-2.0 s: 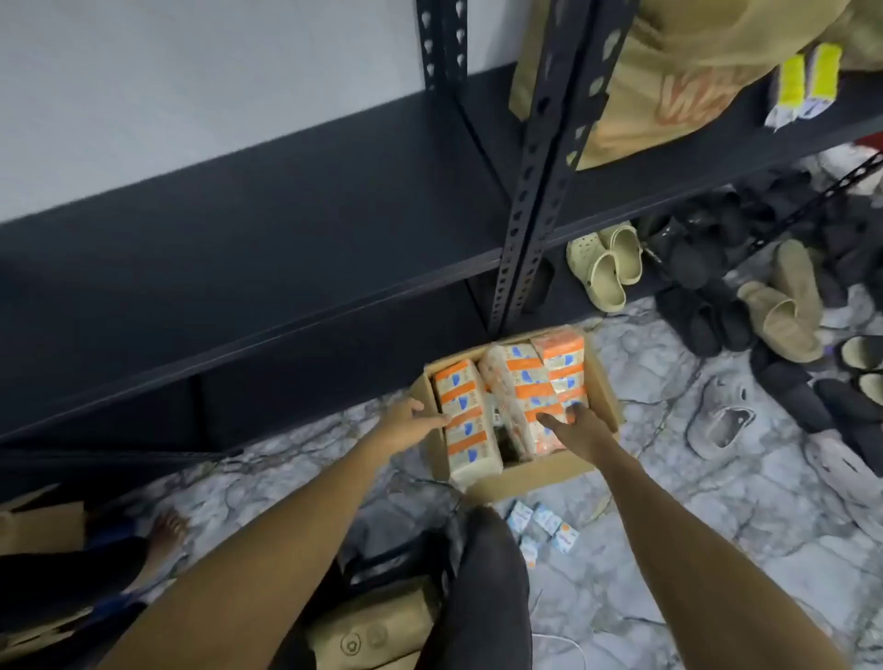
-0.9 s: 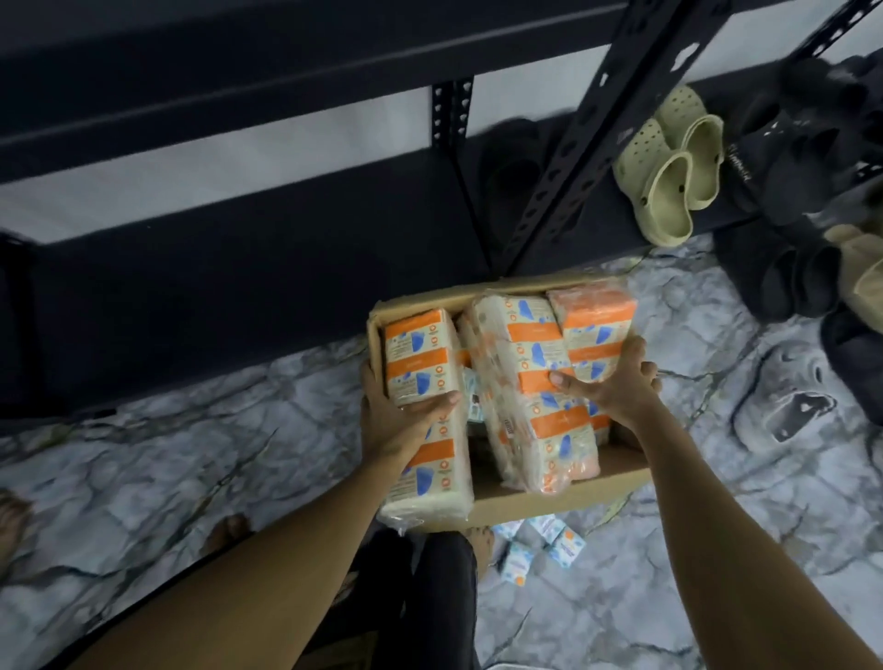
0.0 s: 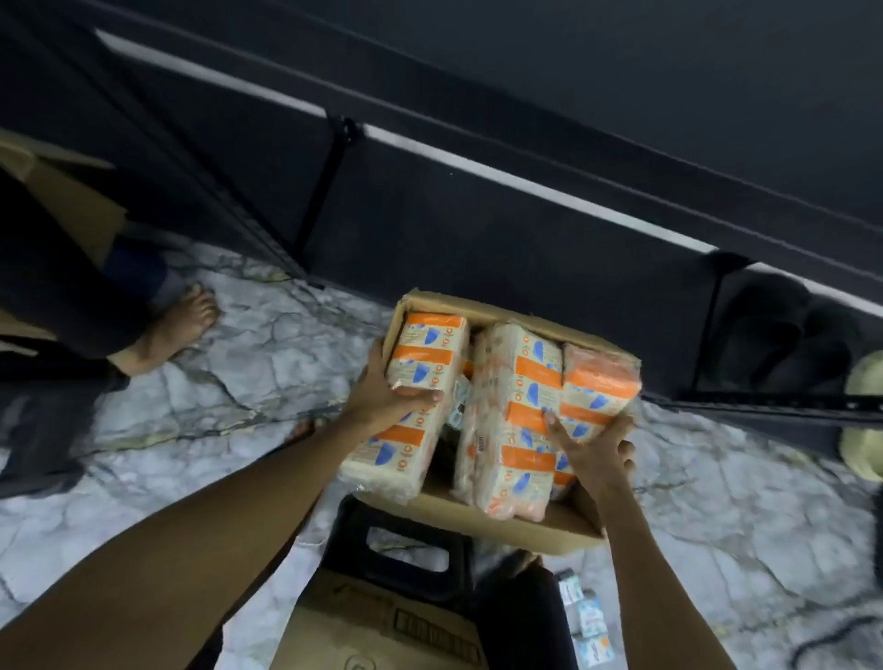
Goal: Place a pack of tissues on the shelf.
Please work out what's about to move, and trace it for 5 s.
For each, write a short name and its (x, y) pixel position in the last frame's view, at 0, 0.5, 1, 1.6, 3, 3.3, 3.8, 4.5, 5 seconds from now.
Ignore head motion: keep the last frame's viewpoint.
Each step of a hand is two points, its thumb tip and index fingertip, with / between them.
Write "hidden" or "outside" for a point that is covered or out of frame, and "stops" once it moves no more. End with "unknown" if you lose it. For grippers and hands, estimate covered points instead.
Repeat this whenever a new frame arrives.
open cardboard box: (494, 421) (467, 422) (473, 447) (478, 452) (453, 491) stops
orange and white tissue pack: (410, 403) (398, 395) (397, 404) (405, 401) (408, 434) (413, 430) (435, 418) (476, 525) outside
orange and white tissue pack: (510, 420) (504, 424) (498, 428) (504, 430) (522, 390) stops
orange and white tissue pack: (590, 405) (585, 415) (578, 426) (581, 443) (613, 421) stops
left hand: (440, 396)/(399, 344) (430, 388)/(381, 332) (428, 386)/(388, 344) (425, 390)/(406, 352) (443, 435)/(419, 374) (432, 407)/(412, 389) (444, 414)/(419, 388) (492, 475)/(437, 309) outside

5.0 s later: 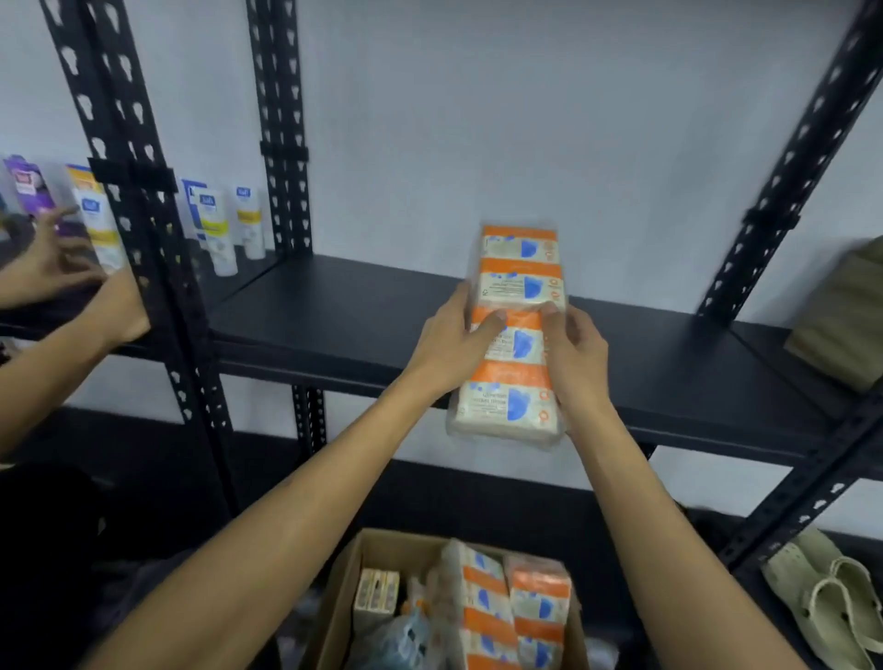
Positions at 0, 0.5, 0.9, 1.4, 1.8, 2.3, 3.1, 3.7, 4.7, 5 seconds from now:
orange and white tissue pack: (513, 336) (511, 349) (510, 345) (510, 340) (533, 341) stops
left hand: (502, 313)/(493, 294) (501, 319)/(499, 307) (507, 314)/(507, 309) (517, 361)/(507, 311) (467, 317)/(459, 283) (483, 314)/(463, 283) (507, 305)/(506, 306) (510, 309)/(512, 305) (525, 309)/(516, 291) (525, 311)/(504, 292)
right hand: (549, 304)/(543, 305) (534, 319)/(526, 314) (537, 319)/(531, 313) (548, 326)/(542, 314) (561, 307)/(560, 313) (537, 333)/(554, 352) (535, 325)/(535, 315) (535, 325)/(532, 317) (541, 317)/(538, 305) (539, 316)/(539, 301)

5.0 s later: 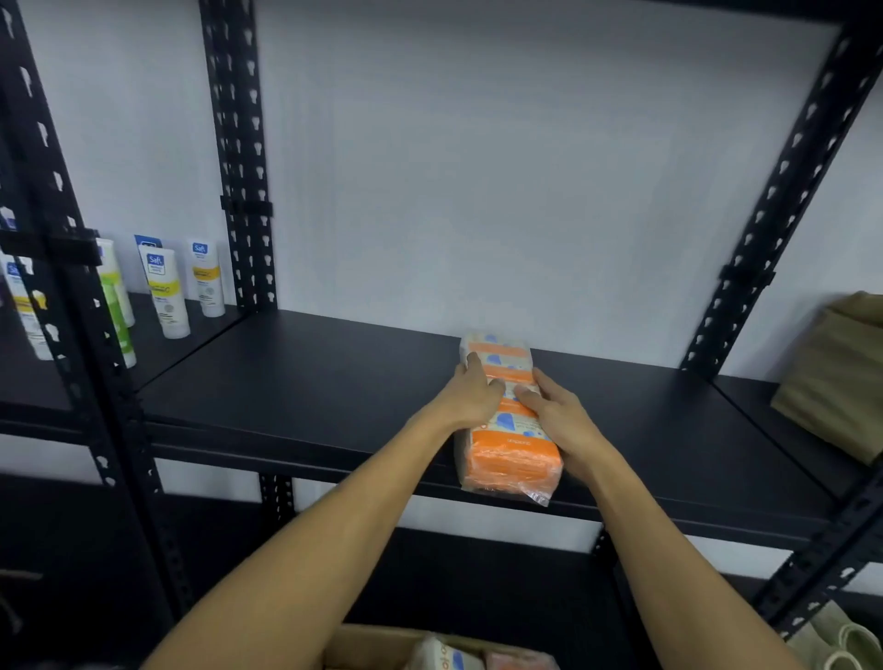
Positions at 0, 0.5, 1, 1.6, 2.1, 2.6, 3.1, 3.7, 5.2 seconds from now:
orange and white tissue pack: (506, 417) (500, 414) (503, 414) (536, 414) (719, 421) (728, 399) (734, 401) (725, 407) (728, 409)
left hand: (501, 378)/(479, 354) (516, 349)/(504, 337) (535, 352)/(496, 337) (520, 377)/(505, 356) (647, 404)/(624, 391) (655, 425)/(620, 394) (655, 425)/(620, 394) (654, 426)/(622, 395) (627, 426)/(617, 411)
right hand: (516, 389)/(515, 373) (500, 421)/(511, 407) (517, 411)/(518, 406) (559, 424)/(554, 415) (706, 461)/(727, 422) (705, 433)/(735, 398) (698, 403)/(733, 380) (680, 386)/(701, 359) (647, 440)/(651, 422)

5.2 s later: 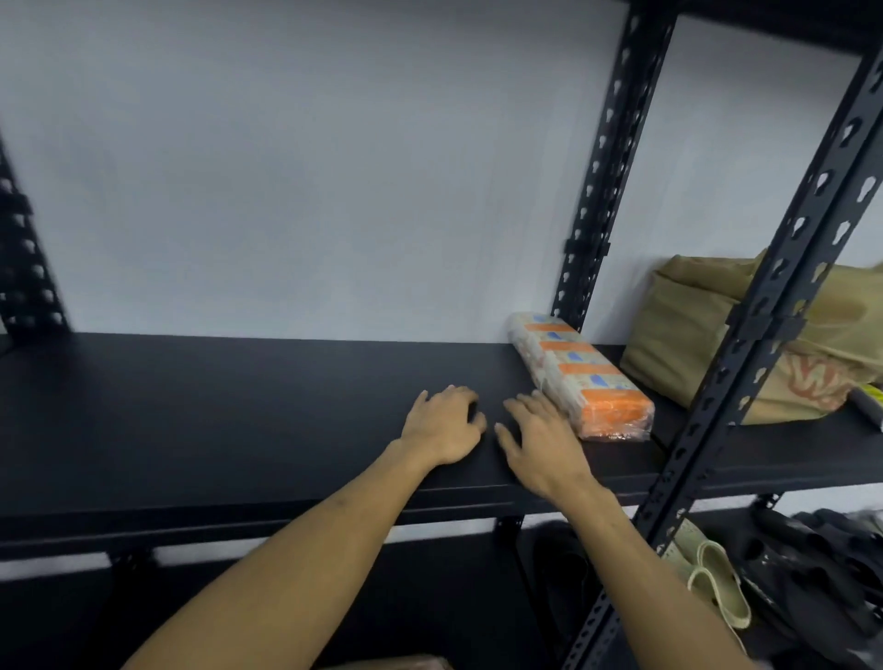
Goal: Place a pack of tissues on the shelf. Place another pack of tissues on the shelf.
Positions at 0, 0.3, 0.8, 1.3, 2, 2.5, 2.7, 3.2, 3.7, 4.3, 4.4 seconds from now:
left hand: (481, 412)/(475, 397) (434, 459)/(422, 423) (351, 607)/(354, 526) outside outside outside outside outside outside outside outside
right hand: (500, 423)/(506, 403) (472, 452)/(486, 427) (399, 534)/(410, 479) outside outside outside outside outside outside (410, 634)/(436, 617) (405, 618)/(439, 615)

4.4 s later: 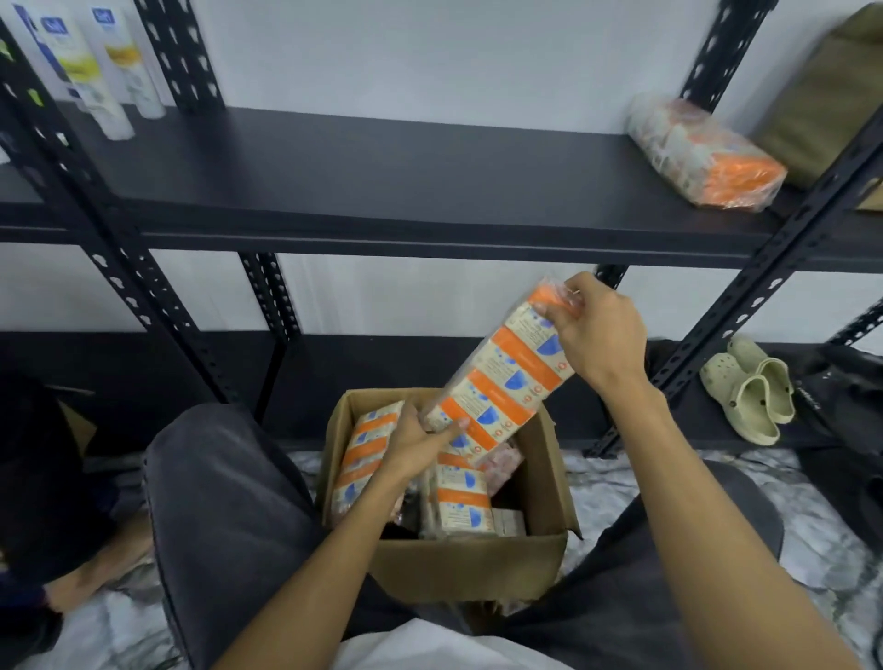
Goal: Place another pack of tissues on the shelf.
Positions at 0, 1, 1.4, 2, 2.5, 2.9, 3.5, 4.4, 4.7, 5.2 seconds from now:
orange and white tissue pack: (506, 376) (475, 162) (491, 170) (498, 158) (500, 133) (500, 152) (493, 162) (492, 183) stops
left hand: (471, 422)/(435, 401) (405, 133)/(363, 135) (440, 149)/(418, 186) (436, 134)/(416, 158) (458, 113)/(421, 106) (468, 125)/(451, 125) (464, 118)/(490, 149) (474, 133)/(463, 133) (485, 98)/(477, 75) (477, 117)/(481, 109)
right hand: (544, 300)/(569, 301) (567, 139)/(577, 146) (576, 106)/(585, 134) (567, 137)/(588, 126) (585, 106)/(589, 124) (517, 159)/(541, 171) (512, 146)/(507, 140) (511, 129)/(498, 124) (506, 119)/(506, 109) (494, 138)/(494, 123)

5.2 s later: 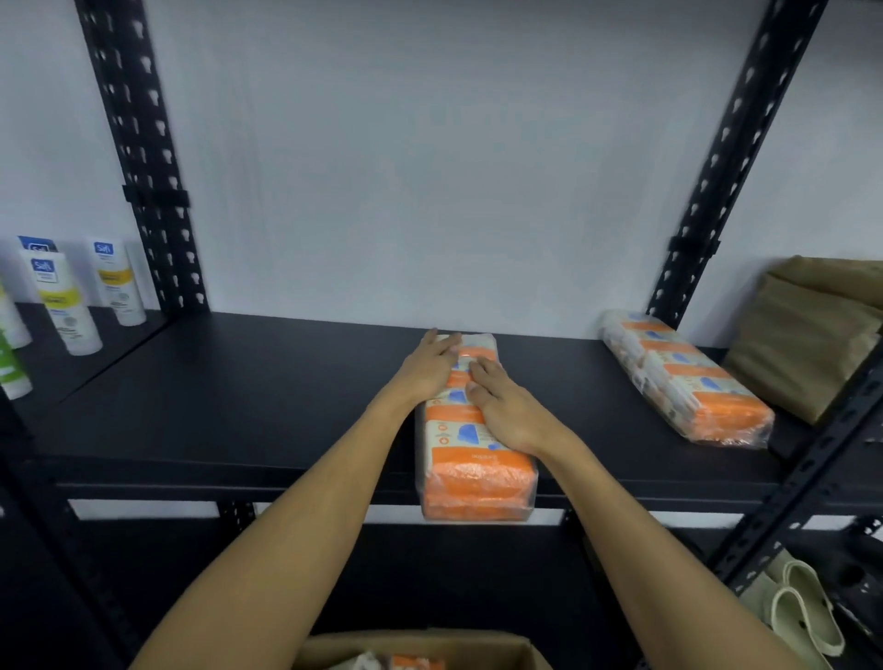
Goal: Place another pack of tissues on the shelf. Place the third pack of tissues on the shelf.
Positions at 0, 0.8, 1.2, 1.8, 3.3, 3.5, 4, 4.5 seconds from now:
orange and white tissue pack: (472, 427) (486, 441) (572, 432) (676, 346) (700, 339) (699, 336) (690, 343) (690, 343)
left hand: (454, 346)/(458, 333) (471, 409)/(468, 393) (560, 392)/(552, 374) (679, 314)/(671, 309) (707, 321)/(666, 300) (709, 317)/(657, 301) (613, 424)/(598, 403) (530, 521)/(533, 458)
right hand: (470, 380)/(471, 357) (494, 434)/(492, 415) (594, 427)/(589, 398) (715, 317)/(741, 297) (798, 358)/(789, 353) (789, 354)/(787, 353) (744, 411)/(784, 422) (617, 499)/(646, 471)

